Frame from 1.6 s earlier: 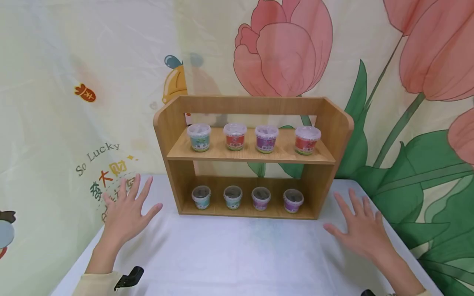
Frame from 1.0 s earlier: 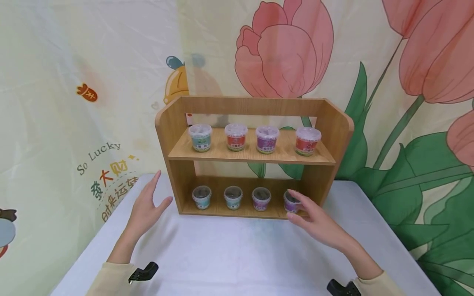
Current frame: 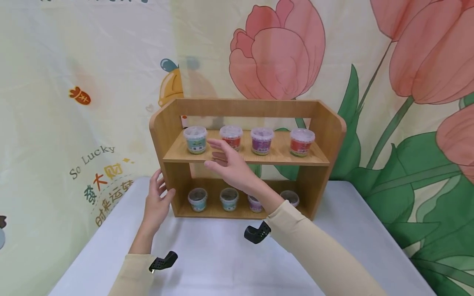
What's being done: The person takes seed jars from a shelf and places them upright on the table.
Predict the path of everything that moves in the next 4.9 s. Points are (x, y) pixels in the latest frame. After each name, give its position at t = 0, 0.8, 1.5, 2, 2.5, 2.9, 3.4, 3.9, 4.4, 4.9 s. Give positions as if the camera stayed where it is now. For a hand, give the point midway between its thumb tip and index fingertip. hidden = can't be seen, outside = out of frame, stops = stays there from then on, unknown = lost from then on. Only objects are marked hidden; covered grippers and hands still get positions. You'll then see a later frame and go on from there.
seed jar with teal label: (196, 140) (196, 140) (195, 140) (193, 142) (191, 152) (199, 164) (208, 190) (205, 208) (198, 218) (191, 223)
right hand: (204, 152) (193, 140) (188, 140) (187, 142) (187, 152) (194, 165) (202, 192) (199, 212) (191, 222) (185, 225)

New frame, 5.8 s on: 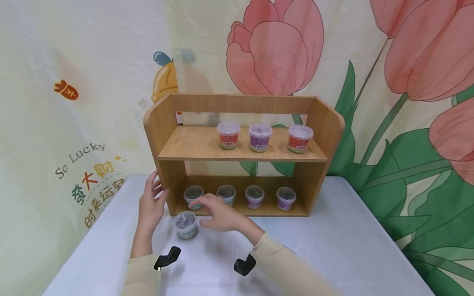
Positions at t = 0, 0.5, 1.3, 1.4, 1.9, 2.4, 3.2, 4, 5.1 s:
seed jar with red label: (228, 136) (228, 136) (227, 136) (226, 136) (224, 138) (224, 144) (228, 170) (219, 208) (210, 222)
right hand: (193, 215) (228, 148) (219, 134) (219, 134) (217, 138) (215, 144) (221, 171) (212, 210) (204, 225)

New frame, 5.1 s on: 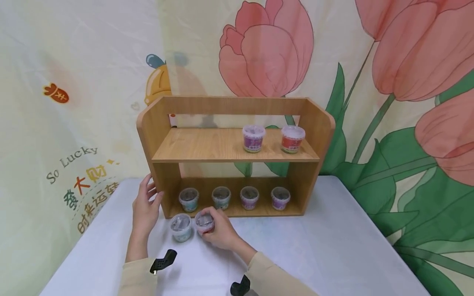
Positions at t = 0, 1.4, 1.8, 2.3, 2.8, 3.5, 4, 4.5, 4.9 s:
seed jar with purple label: (253, 138) (253, 138) (253, 138) (253, 139) (254, 140) (254, 142) (254, 148) (251, 169) (241, 201)
right hand: (199, 227) (255, 148) (250, 137) (246, 138) (246, 139) (247, 143) (247, 149) (243, 172) (233, 205)

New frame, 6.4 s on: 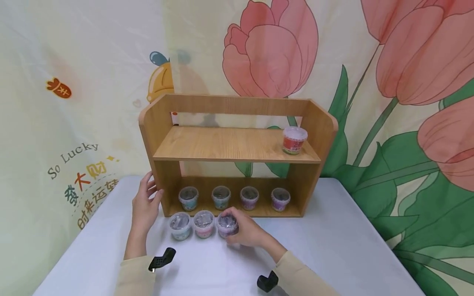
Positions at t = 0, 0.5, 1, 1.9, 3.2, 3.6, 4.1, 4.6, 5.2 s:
seed jar with red label: (294, 140) (294, 140) (294, 140) (294, 140) (290, 145) (282, 175) (272, 202) (260, 215) (251, 224)
right hand: (221, 229) (237, 208) (280, 154) (290, 134) (283, 146) (275, 175) (263, 203) (252, 218) (244, 226)

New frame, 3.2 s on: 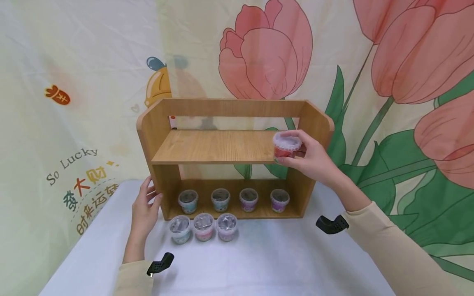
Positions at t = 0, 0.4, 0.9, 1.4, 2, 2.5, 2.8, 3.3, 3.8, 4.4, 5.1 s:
seed jar with red label: (286, 146) (279, 176) (270, 203) (259, 217) (250, 226) (252, 225) stops
right hand: (280, 147) (273, 177) (262, 205) (251, 219) (243, 227) (244, 229) (246, 228) (242, 210) (210, 192) (188, 195) (181, 203)

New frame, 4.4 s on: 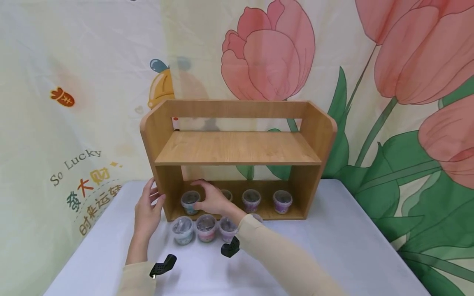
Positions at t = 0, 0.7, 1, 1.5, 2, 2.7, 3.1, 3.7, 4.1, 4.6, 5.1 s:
seed jar with teal label: (191, 202) (189, 201) (188, 201) (189, 197) (230, 193) (284, 212) (282, 222) (280, 227) (279, 228) (279, 228) hidden
right hand: (189, 196) (182, 204) (182, 205) (184, 200) (224, 194) (278, 215) (277, 225) (274, 230) (275, 230) (251, 202) (223, 194)

